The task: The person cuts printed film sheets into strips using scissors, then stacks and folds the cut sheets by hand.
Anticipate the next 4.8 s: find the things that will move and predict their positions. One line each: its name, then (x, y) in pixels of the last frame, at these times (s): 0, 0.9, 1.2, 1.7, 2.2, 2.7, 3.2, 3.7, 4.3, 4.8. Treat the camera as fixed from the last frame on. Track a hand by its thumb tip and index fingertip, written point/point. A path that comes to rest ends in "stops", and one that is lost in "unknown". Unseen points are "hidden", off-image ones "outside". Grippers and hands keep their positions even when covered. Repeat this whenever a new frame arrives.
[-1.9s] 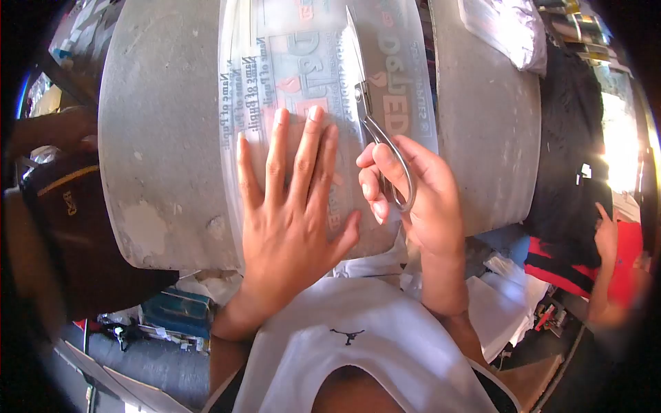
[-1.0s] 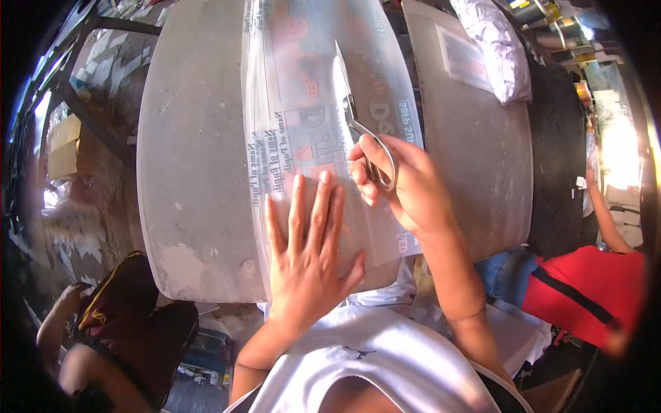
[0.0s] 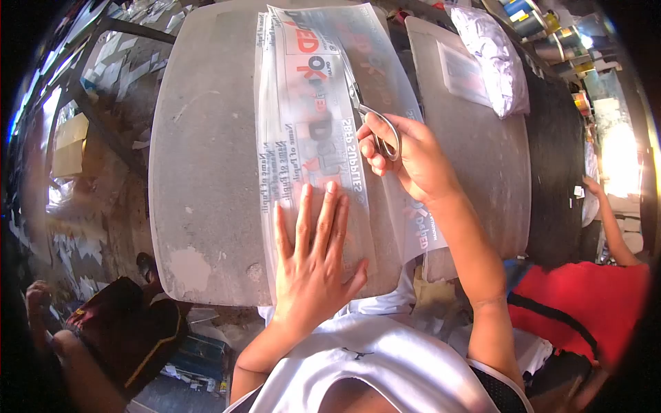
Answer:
metal scissors: (360, 105) (363, 104) (364, 103) (359, 105) (353, 95) (349, 92) (346, 83) (343, 72) (341, 63) (339, 58)
left hand: (363, 265)/(342, 199) (323, 58)/(313, 31) stops
right hand: (373, 114)/(365, 138) (364, 118)/(359, 141) (367, 118)/(362, 141) (362, 116)/(360, 140) (357, 107)/(354, 130) (353, 100)/(350, 124) (349, 89)/(347, 113) (344, 79)/(344, 100) (342, 73)/(342, 92) (341, 64)/(340, 85)

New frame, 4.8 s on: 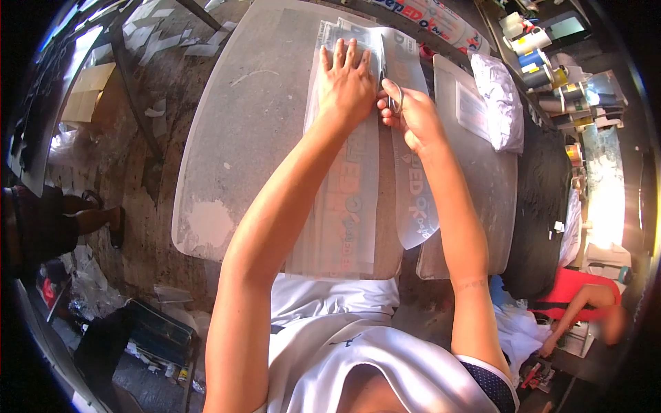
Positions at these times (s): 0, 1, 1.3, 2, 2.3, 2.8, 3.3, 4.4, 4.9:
metal scissors: (385, 75) (385, 66) (390, 45) (470, 131) (472, 133) (462, 135) (481, 131) (475, 139) (479, 140)
stack of printed film strips: (346, 159) (346, 159) (346, 159) (346, 159) (346, 159) (346, 159) (346, 159) (344, 147) (346, 140)
single printed film strip: (408, 160) (408, 160) (408, 160) (408, 160) (475, 189) (391, 158) (388, 161) hidden hidden
left hand: (369, 72)/(367, 49) (369, 73)/(366, 49) (369, 72)/(366, 49) (376, 75)/(368, 49) (408, 113)/(388, 99) (326, 82)/(315, 81) (322, 99)/(300, 89) (343, 112)/(302, 94) (341, 102)/(316, 88)
right hand: (387, 80)/(380, 96) (386, 68)/(380, 84) (390, 50)/(384, 64) (476, 146)/(464, 153) (475, 145)/(462, 151) (459, 147)/(452, 154) (464, 152)/(472, 156) (464, 160)/(469, 153) (463, 161)/(470, 157)

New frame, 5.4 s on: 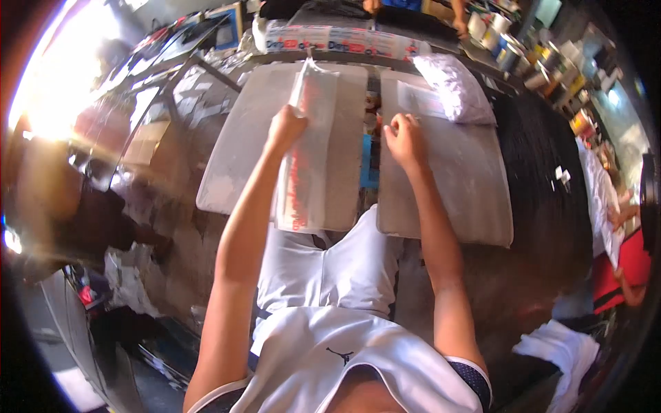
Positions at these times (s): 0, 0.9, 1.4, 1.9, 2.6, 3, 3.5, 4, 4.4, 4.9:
stack of printed film strips: (308, 147) (313, 148) (318, 156) (298, 154) (301, 148) (303, 145) (304, 148) (306, 151) (306, 150) (310, 158)
left hand: (304, 122)/(292, 114) (305, 122)/(285, 114) (309, 119)/(294, 109) (283, 231)/(277, 193) (286, 202)/(285, 195) (291, 205)/(289, 198) (314, 222)/(305, 194) (307, 213)/(301, 192) (304, 210)/(300, 195) (291, 217)/(299, 200)
right hand: (387, 127)/(396, 125) (377, 131)/(383, 132) (367, 138)/(372, 135) (313, 180)/(314, 169) (337, 154)/(329, 173) (335, 151)/(325, 172) (340, 151)/(324, 171) (338, 167)/(327, 186) (348, 161)/(332, 177) (330, 171)/(310, 173)

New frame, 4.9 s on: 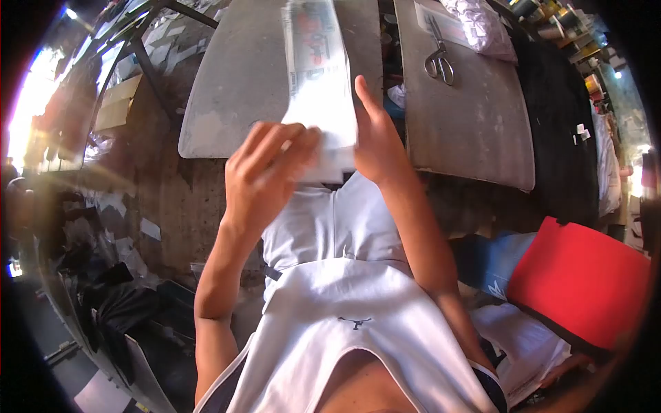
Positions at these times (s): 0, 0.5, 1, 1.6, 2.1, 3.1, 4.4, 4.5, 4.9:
stack of printed film strips: (320, 77) (348, 167) (335, 15) (314, 6) outside outside (344, 120) (343, 119) (337, 122)
left hand: (300, 159)/(313, 135) (320, 287)/(330, 275) (295, 172)/(297, 151) (351, 105)/(276, 14) (361, 76)/(273, 16) (312, 64)/(294, 44) (213, 125)/(205, 107) (212, 125)/(204, 106) (199, 126)/(197, 109)
right hand: (354, 93)/(321, 97) (396, 66)/(347, 62) unknown

